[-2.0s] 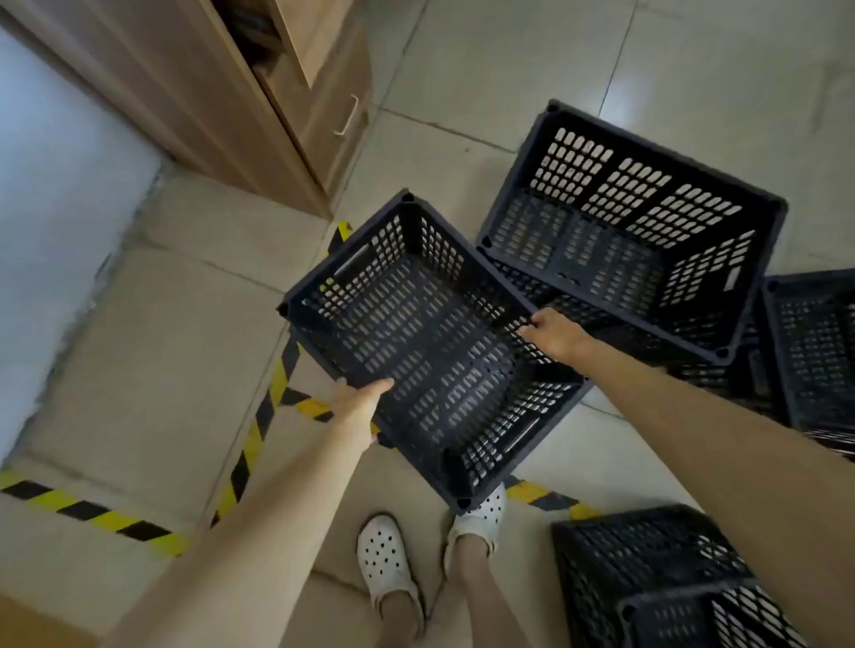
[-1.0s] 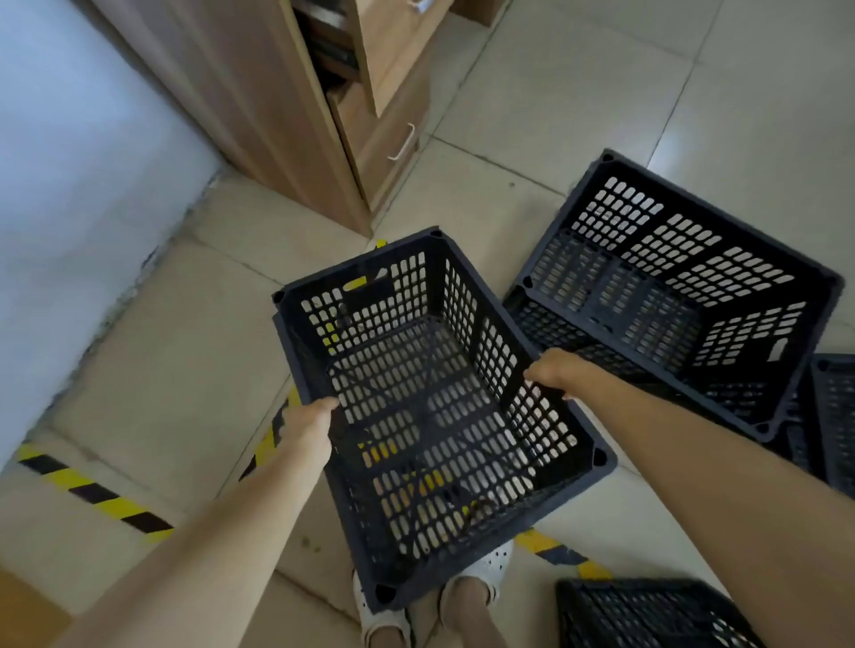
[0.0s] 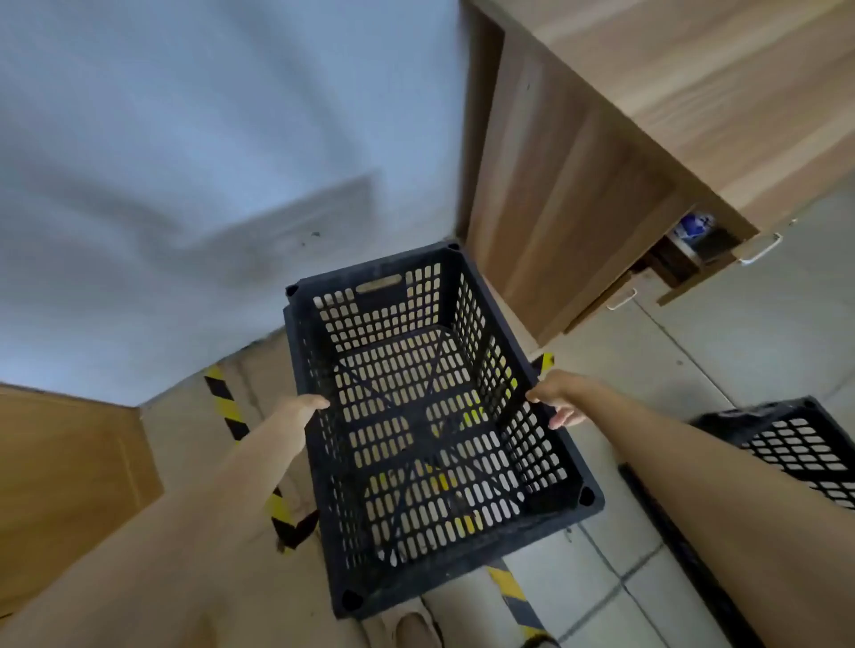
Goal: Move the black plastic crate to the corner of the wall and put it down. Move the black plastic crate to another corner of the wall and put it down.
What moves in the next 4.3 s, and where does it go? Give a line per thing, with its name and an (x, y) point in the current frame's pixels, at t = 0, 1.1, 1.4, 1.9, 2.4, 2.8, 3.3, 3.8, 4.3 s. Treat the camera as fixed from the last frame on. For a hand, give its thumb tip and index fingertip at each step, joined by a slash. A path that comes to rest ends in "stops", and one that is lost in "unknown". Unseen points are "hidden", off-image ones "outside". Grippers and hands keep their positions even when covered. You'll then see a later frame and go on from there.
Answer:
black plastic crate: (427, 425) (346, 336) (347, 340) (343, 343) (359, 335) stops
left hand: (331, 408)/(316, 406) (274, 351)/(266, 352) (281, 359)/(275, 355) (286, 354)/(274, 359) (307, 292)/(309, 289) (364, 263)/(372, 260) (611, 365)/(616, 363) outside outside
right hand: (530, 393)/(548, 388) (424, 317)/(434, 319) (424, 323)/(432, 323) (408, 333)/(417, 333) (358, 276)/(357, 288) (428, 245)/(424, 250) (659, 369)/(639, 376) outside outside

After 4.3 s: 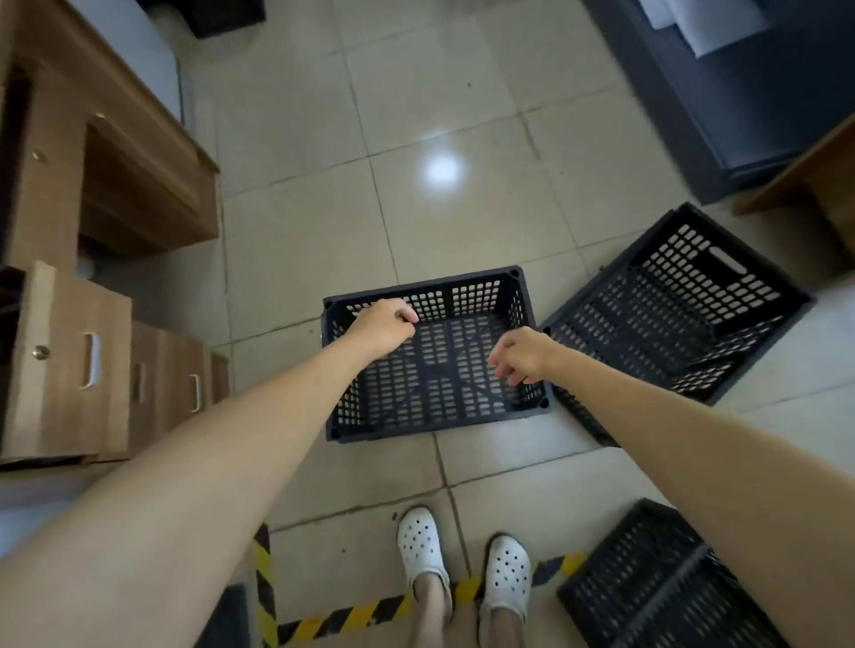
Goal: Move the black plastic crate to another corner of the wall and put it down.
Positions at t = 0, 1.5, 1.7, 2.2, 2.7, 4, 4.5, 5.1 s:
black plastic crate: (434, 358) (436, 375) (425, 378) (381, 315) (300, 269) outside outside outside
left hand: (409, 329)/(420, 323) (429, 309)/(421, 295) (408, 313)/(397, 297) (327, 249)/(319, 240) (169, 189)/(147, 194) unknown
right hand: (502, 356)/(493, 368) (490, 424)/(490, 432) (486, 425)/(488, 437) (458, 359)/(462, 368) (435, 243)/(437, 259) outside outside outside

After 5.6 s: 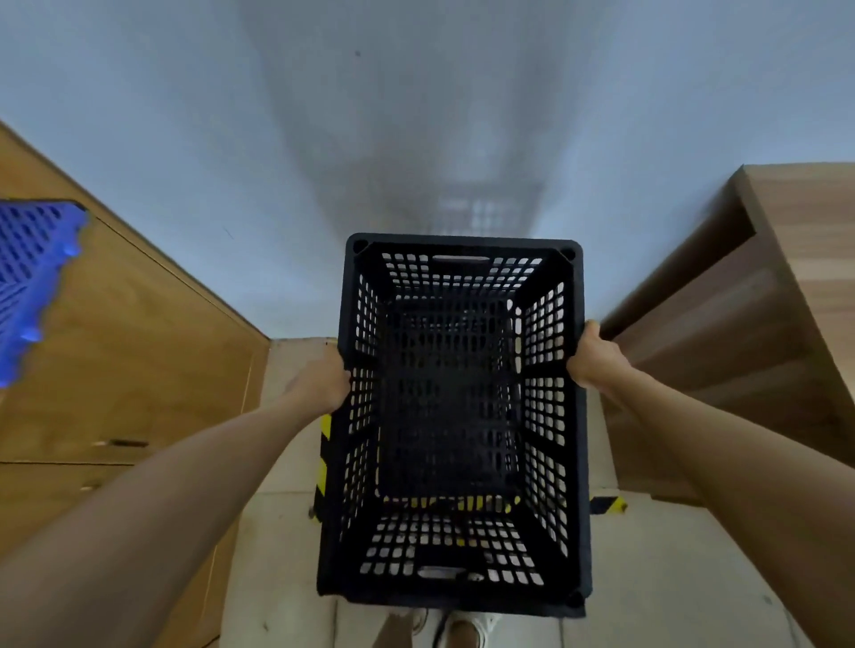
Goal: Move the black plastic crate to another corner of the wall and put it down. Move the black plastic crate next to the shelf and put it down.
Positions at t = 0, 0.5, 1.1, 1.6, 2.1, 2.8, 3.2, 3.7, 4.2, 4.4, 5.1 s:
black plastic crate: (457, 417) (448, 381) (444, 370) (451, 374) (453, 378) (468, 380) (468, 380) (468, 380) hidden hidden hidden
left hand: (343, 366)/(335, 360) (350, 336)/(338, 327) (356, 324)/(342, 311) (360, 333)/(351, 319) (364, 339)/(355, 321) (413, 318)/(407, 323) (630, 368)/(629, 375) outside unknown
right hand: (578, 360)/(588, 331) (551, 335)/(559, 315) (540, 319)/(542, 298) (552, 340)/(550, 318) (555, 353)/(552, 325) (519, 356)/(515, 342) (688, 430)/(664, 425) outside unknown

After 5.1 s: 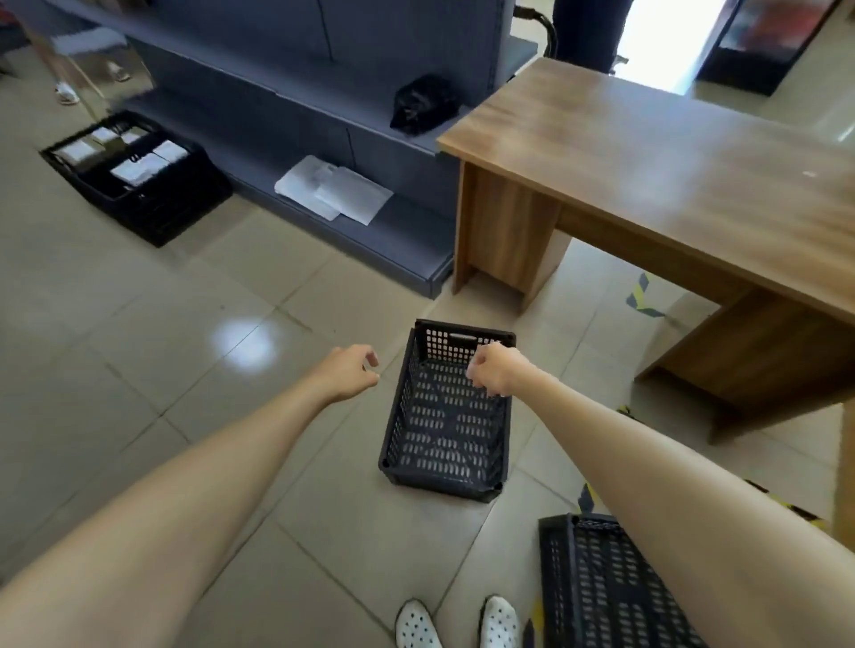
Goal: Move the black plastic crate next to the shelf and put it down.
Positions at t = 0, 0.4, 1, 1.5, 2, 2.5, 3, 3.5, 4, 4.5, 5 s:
black plastic crate: (450, 410) (450, 410) (455, 397) (452, 408) (445, 418) (409, 339) (340, 209) (153, 401) hidden hidden hidden
left hand: (376, 373)/(375, 363) (426, 355)/(419, 349) (426, 379)/(413, 368) (416, 404)/(397, 396) (396, 382)/(391, 386) (347, 293)/(329, 300) (201, 151)/(178, 160) outside unknown
right hand: (472, 367)/(472, 378) (519, 354)/(517, 361) (508, 390)/(519, 387) (497, 416)/(507, 415) (506, 403)/(509, 405) (486, 310)/(490, 313) (448, 141)/(466, 134) (259, 209)/(302, 186) unknown

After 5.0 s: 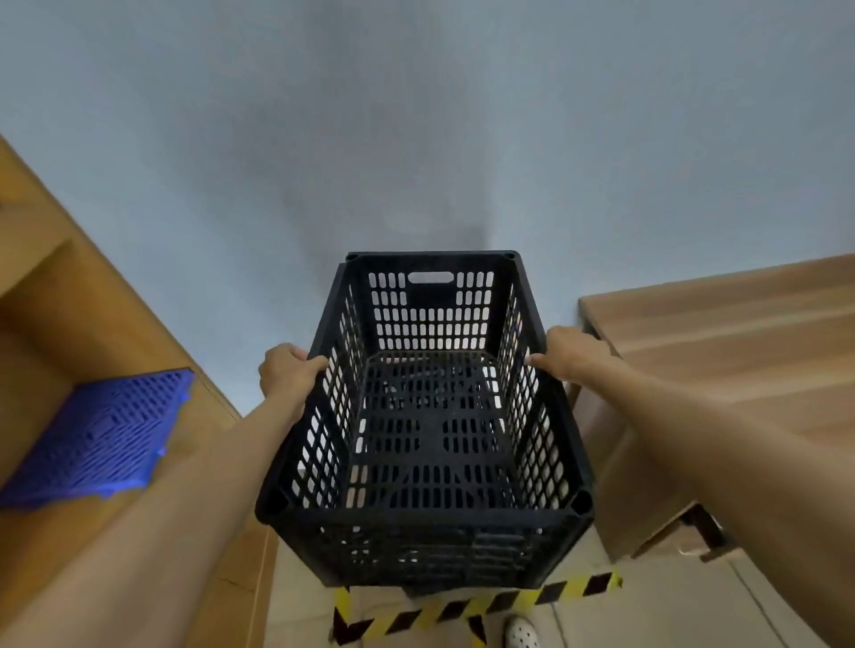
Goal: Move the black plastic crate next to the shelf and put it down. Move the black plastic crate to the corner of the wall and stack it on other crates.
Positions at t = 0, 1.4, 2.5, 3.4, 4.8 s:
black plastic crate: (430, 417) (434, 392) (436, 376) (405, 389) hidden
left hand: (326, 361)/(314, 365) (352, 386)/(337, 395) (381, 360)/(368, 353) (529, 374)/(531, 374) unknown
right hand: (523, 357)/(553, 360) (495, 357)/(514, 365) (507, 351)/(521, 358) (616, 483)/(622, 501) unknown

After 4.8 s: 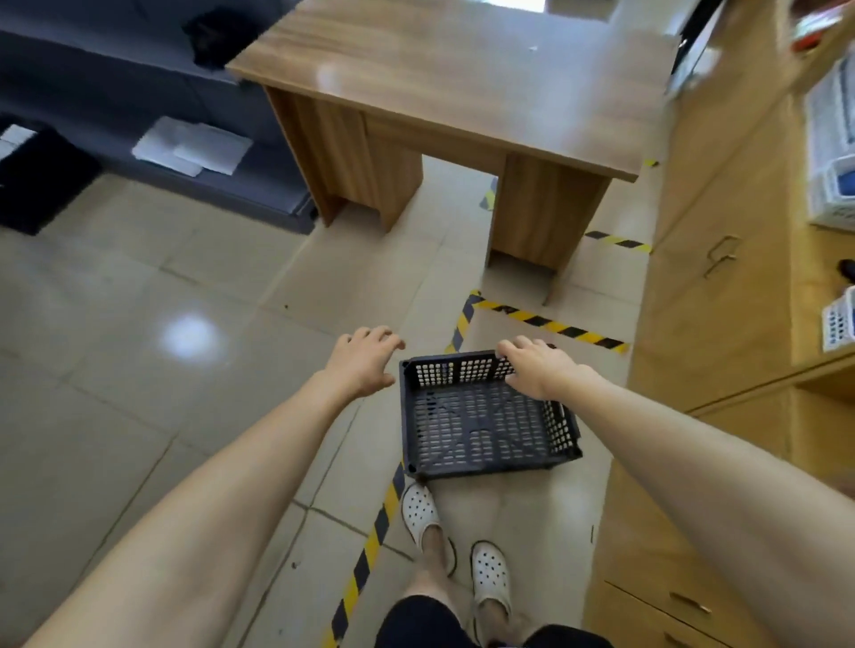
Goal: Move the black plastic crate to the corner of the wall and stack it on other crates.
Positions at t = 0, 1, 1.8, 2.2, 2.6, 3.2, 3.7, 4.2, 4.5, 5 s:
black plastic crate: (488, 414) (488, 414) (492, 410) (483, 411) (463, 379) (394, 330) (326, 268) (218, 267) (125, 285) outside
left hand: (395, 374)/(403, 341) (469, 353)/(480, 337) (496, 366)/(492, 348) (469, 354)/(468, 353) (428, 343)/(426, 345) (337, 291)/(337, 293) (223, 218)/(208, 222) (49, 214)/(17, 222) outside outside
right hand: (507, 373)/(499, 353) (529, 364)/(523, 351) (564, 417)/(569, 408) (553, 406)/(560, 405) (527, 370)/(532, 372) (468, 298)/(468, 296) (370, 163)/(373, 164) (204, 103)/(224, 107) (48, 104)/(92, 106) outside

